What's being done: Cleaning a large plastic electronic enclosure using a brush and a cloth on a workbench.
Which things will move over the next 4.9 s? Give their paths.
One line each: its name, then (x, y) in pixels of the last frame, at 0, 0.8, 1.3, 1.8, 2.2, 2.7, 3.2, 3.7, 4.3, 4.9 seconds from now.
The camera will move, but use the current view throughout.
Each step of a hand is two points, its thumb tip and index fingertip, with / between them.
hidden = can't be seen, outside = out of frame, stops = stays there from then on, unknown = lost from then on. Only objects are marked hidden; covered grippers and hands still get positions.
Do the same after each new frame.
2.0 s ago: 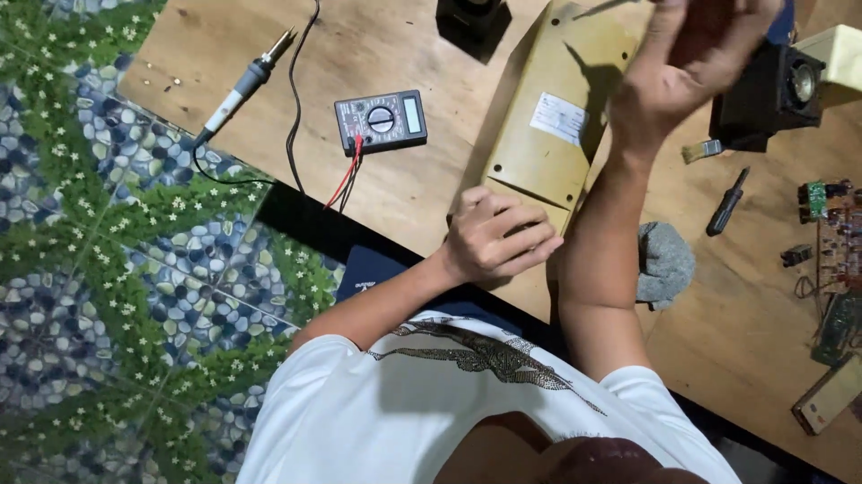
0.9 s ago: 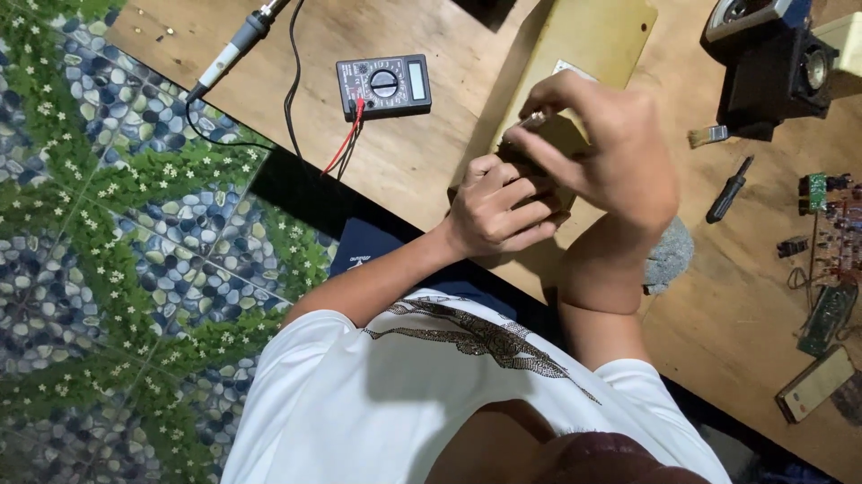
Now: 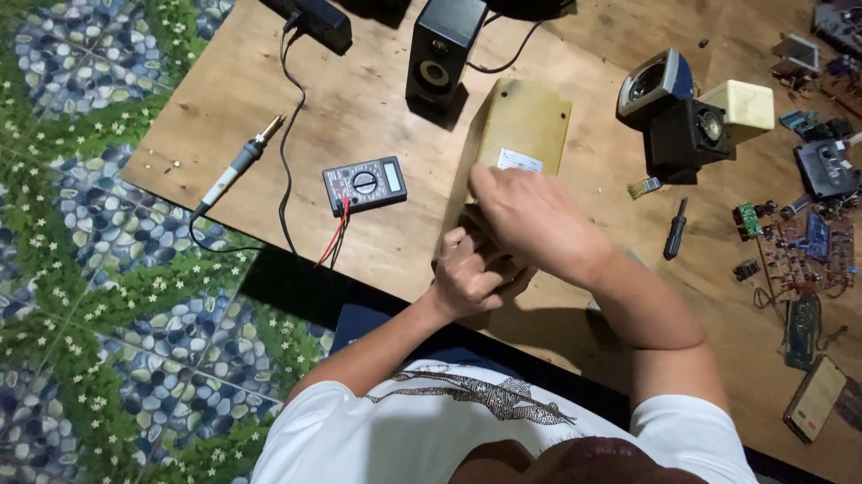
yellowed plastic speaker enclosure: (519, 155) (521, 156) (529, 156) (533, 150) stops
small metal screwdriver: (470, 205) (475, 199) (476, 194) (483, 196) (486, 191) stops
right hand: (489, 197)/(489, 199) (503, 197)/(493, 197) (471, 206)/(479, 181) (480, 202)/(467, 173) (487, 197)/(484, 173) (495, 197)/(494, 179) (496, 198)/(500, 183) (490, 197)/(499, 193) (490, 201)/(504, 189) (487, 194)/(503, 193)

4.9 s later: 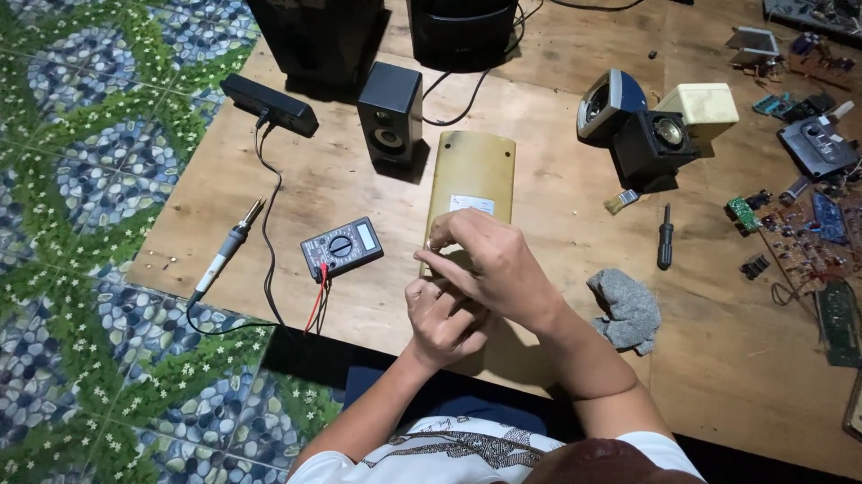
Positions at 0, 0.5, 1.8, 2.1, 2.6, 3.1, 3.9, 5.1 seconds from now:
left hand: (491, 303)/(482, 315) (488, 307)/(478, 314) (489, 304)/(480, 314) (488, 304)/(478, 313) (484, 296)/(477, 310) (484, 292)/(474, 310) (484, 293)/(471, 317) (475, 291)/(474, 308)

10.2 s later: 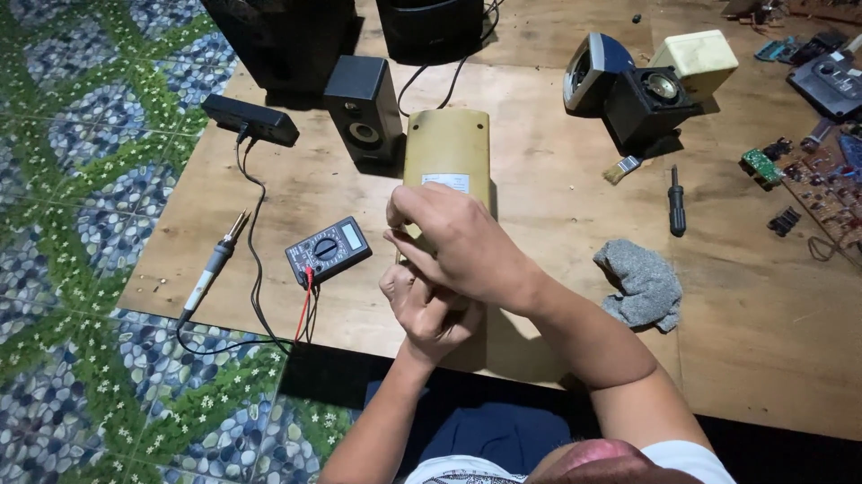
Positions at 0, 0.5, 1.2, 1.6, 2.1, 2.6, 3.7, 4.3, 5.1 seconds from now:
yellowed plastic speaker enclosure: (446, 176) (448, 180) (443, 210) (440, 219) (450, 217) (457, 222) (607, 176) (567, 183) (634, 174)
small metal screwdriver: (396, 229) (397, 230) (524, 125) (497, 185) (499, 183) hidden hidden hidden hidden
front panel with speaker driver: hidden hidden hidden hidden hidden hidden (509, 228) (473, 227) (473, 227)
left hand: (468, 283)/(459, 313) (471, 281)/(462, 304) (341, 228)/(345, 188) (383, 218)/(416, 191) (410, 219)/(423, 182) (428, 233)/(424, 190) (627, 191)/(560, 127) (608, 194)/(520, 139) (660, 189)/(586, 124)
right hand: (393, 235)/(397, 224) (400, 239)/(396, 223) (489, 123)/(513, 115) (467, 143)/(468, 173) (467, 138)/(469, 171) (470, 140)/(466, 157) (688, 92)/(655, 66) (614, 92)/(592, 112) (722, 98)/(718, 89)

